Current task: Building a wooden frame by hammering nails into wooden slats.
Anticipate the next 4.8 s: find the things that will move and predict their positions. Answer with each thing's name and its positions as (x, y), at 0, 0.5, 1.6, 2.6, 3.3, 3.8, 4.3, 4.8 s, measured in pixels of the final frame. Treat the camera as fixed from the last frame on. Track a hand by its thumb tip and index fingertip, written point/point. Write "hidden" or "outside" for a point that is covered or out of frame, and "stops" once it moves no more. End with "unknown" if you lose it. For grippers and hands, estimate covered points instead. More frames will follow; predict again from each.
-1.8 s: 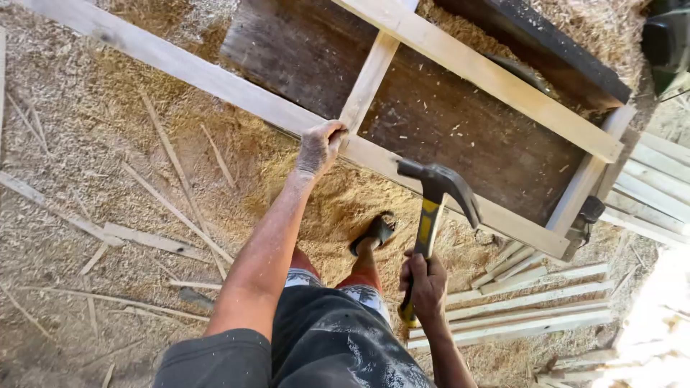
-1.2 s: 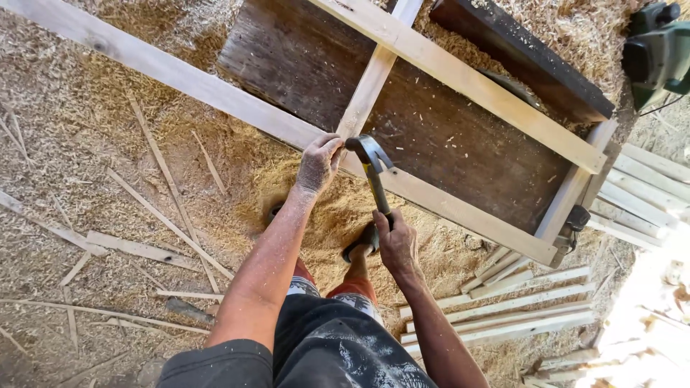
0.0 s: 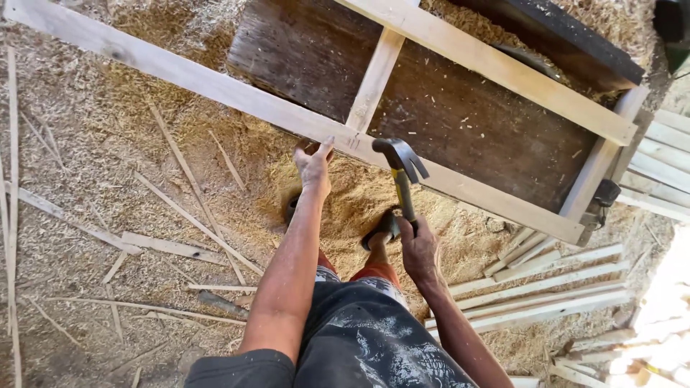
claw hammer with yellow and black handle: (402, 189) (391, 179) (389, 175) (491, 325) (489, 311) (493, 274) (436, 232) (430, 209)
ladder-like wooden frame: (376, 75) (378, 82) (389, 82) (421, 91) stops
left hand: (332, 138)/(300, 149) (333, 143)/(293, 148) (339, 143)/(307, 145) (588, 131)/(581, 131) (627, 155)/(620, 153) (403, 197)/(412, 194) (373, 147)/(375, 137) (378, 144)/(381, 136)
right hand: (404, 219)/(405, 225) (404, 209)/(407, 213) (386, 205)/(396, 213) (483, 327)/(479, 333) (480, 316)/(477, 322) (476, 285)/(475, 296) (421, 249)/(424, 254) (428, 232)/(427, 231)

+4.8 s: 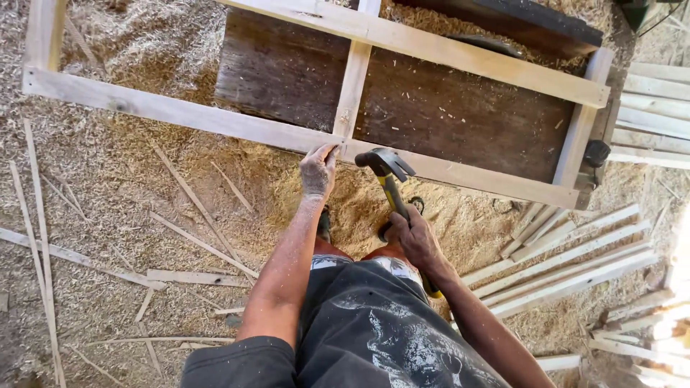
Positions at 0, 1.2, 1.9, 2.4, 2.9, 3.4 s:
claw hammer with yellow and black handle: (392, 194) (409, 179) (365, 183) (389, 203) (452, 230) (472, 287)
ladder-like wooden frame: (354, 86) (350, 81) (352, 104) (351, 91) (340, 85) (340, 85)
left hand: (333, 148)/(334, 141) (306, 139)/(277, 150) (305, 153)/(290, 156) (300, 150)/(282, 153) (389, 69)/(381, 52) (576, 84)/(575, 81)
right hand: (394, 215)/(396, 215) (392, 191)/(397, 206) (367, 205)/(378, 209) (388, 220)/(396, 225) (453, 245)/(449, 261) (460, 297)/(459, 299)

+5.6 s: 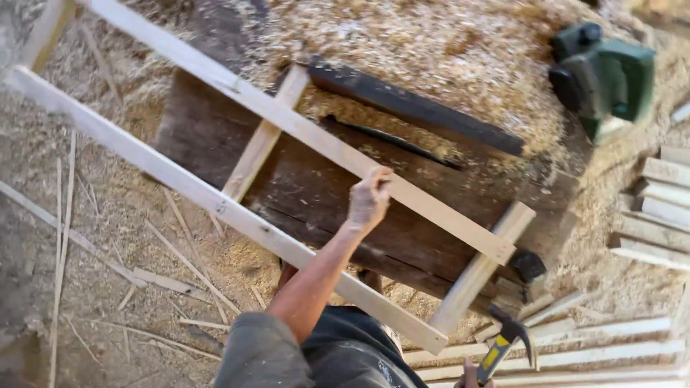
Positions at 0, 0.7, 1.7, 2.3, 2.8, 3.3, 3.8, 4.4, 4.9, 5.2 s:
claw hammer with yellow and black handle: (494, 356) (375, 228) (314, 131) (345, 145) (306, 77) (284, 80) (274, 69) (275, 59) (281, 88) (273, 85)
ladder-like wooden frame: (251, 160) (251, 160) (251, 160) (251, 160) (244, 172) (241, 172) (240, 169) (247, 161) (254, 170) (249, 173)
small steel nail: (386, 181) (273, 112) (287, 107) hidden hidden (271, 116) stops
left hand: (390, 180)/(388, 172) (282, 114)/(281, 109) (296, 117)/(293, 109) (275, 122)/(268, 115) (253, 89)/(234, 109) (253, 101)/(231, 118) (263, 109)/(262, 125) (267, 105)/(265, 107) (279, 113)/(272, 117) (274, 115)/(268, 119)
right hand: (472, 353)/(471, 368) (357, 246)/(363, 256) (315, 149)/(327, 158) (338, 158)/(346, 161) (310, 90)/(314, 77) (290, 83)/(288, 71) (273, 63)/(273, 63) (284, 65)/(281, 54) (284, 89)/(283, 79) (280, 92)/(279, 78)

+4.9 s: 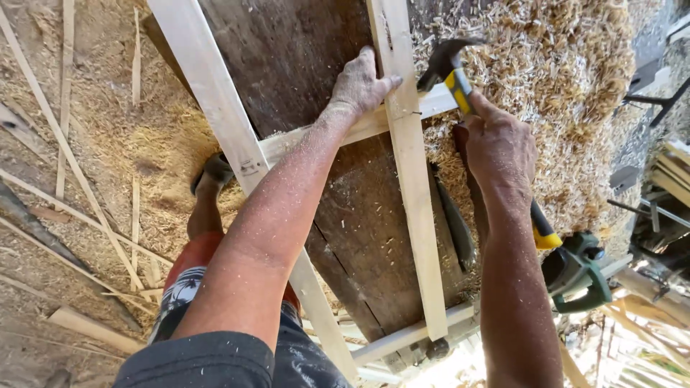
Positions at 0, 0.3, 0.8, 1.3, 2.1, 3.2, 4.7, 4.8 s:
claw hammer with yellow and black handle: (466, 99) (476, 102) (437, 202) (466, 166) (490, 164) (455, 161) (309, 375) (336, 359)
ladder-like wooden frame: (329, 135) (324, 138) (333, 137) (333, 127) (343, 130) (355, 128) (448, 217) (448, 217)
left hand: (398, 80)/(376, 64) (394, 79)/(373, 64) (400, 73)/(372, 57) (400, 59)/(376, 45) (407, 62)/(385, 50) (406, 61)/(386, 54) (484, 297)/(486, 293) (483, 298)/(489, 294)
right hand: (473, 111)/(476, 91) (481, 125)/(490, 102) (417, 225)/(408, 231) (454, 191)/(454, 177) (465, 194)/(460, 201) (420, 186)/(418, 203) (305, 366)/(300, 370) (319, 372)/(309, 378)

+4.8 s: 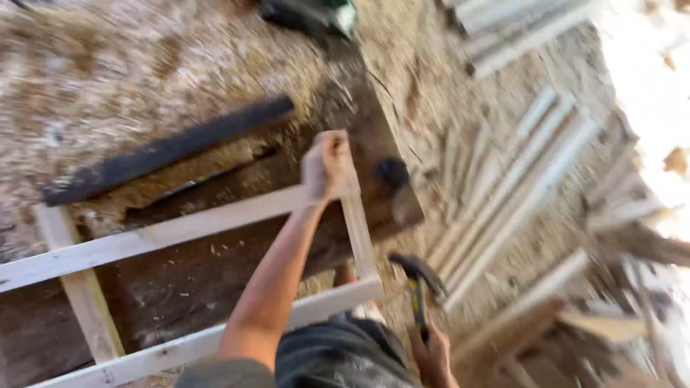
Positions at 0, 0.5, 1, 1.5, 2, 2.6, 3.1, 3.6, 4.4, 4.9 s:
claw hammer with yellow and black handle: (418, 304) (343, 321) (416, 216) (411, 179) (407, 118) (224, 205) (164, 343) outside outside (24, 297)
ladder-like wooden frame: (94, 313) (58, 350) (69, 320) (38, 337) (34, 355) (62, 337) (84, 313) (84, 313) (69, 321) (60, 322)
metal try square: hidden hidden hidden (399, 184) (367, 94) (138, 69) stops
left hand: (342, 153)/(339, 142) (118, 348)/(117, 343) (100, 363)/(97, 362) (116, 372)/(114, 370) (132, 357)/(130, 355) (111, 375)/(97, 373) (27, 277)/(28, 274) (22, 276)/(14, 276) (78, 300)/(40, 309) (75, 302)/(38, 307)
right hand: (412, 333)/(418, 342) (358, 329)/(367, 336) (405, 215)/(416, 220) (405, 185)/(418, 186) (397, 132)/(406, 132) (278, 197)/(288, 200) (245, 323)/(257, 319) (81, 332)/(91, 305) (92, 290)/(109, 288) (125, 262)/(148, 258)

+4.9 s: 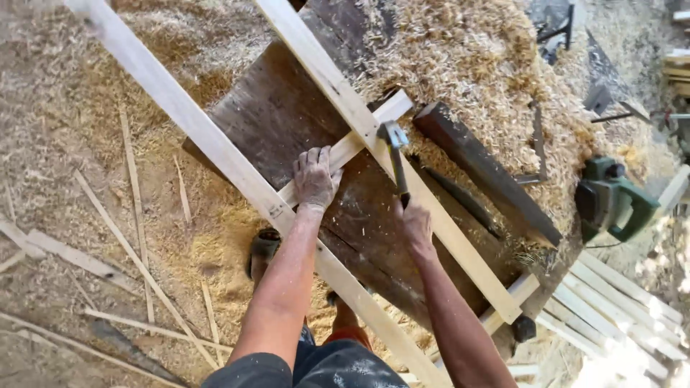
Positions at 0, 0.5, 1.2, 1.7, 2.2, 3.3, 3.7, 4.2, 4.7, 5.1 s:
claw hammer with yellow and black handle: (399, 172) outside outside outside (512, 360) (512, 360) (463, 318) (511, 356) (511, 364) (511, 364)
ladder-like wooden frame: (321, 169) (365, 200) (402, 219) (402, 219) (402, 219) (402, 219) (402, 219) (402, 219) (398, 194) (470, 228)
black tape measure: (524, 329) (524, 329) (524, 329) (524, 329) (524, 329) hidden hidden hidden (500, 370) outside
left hand: (340, 172)/(327, 147) (297, 185)/(298, 173) (260, 256)/(263, 244) (255, 267)/(251, 254) (273, 347)/(262, 332) (366, 340)/(361, 321) (355, 334)/(347, 319) (374, 308)/(348, 289) (397, 306)/(378, 297) (380, 314)/(352, 291)
right hand: (396, 199)/(400, 211) outside outside (429, 383)/(433, 387) (505, 338)/(508, 340) (461, 335)/(463, 329) (445, 319)/(452, 316) (487, 361)/(487, 365) (508, 346)/(479, 337) (490, 376)/(476, 351)

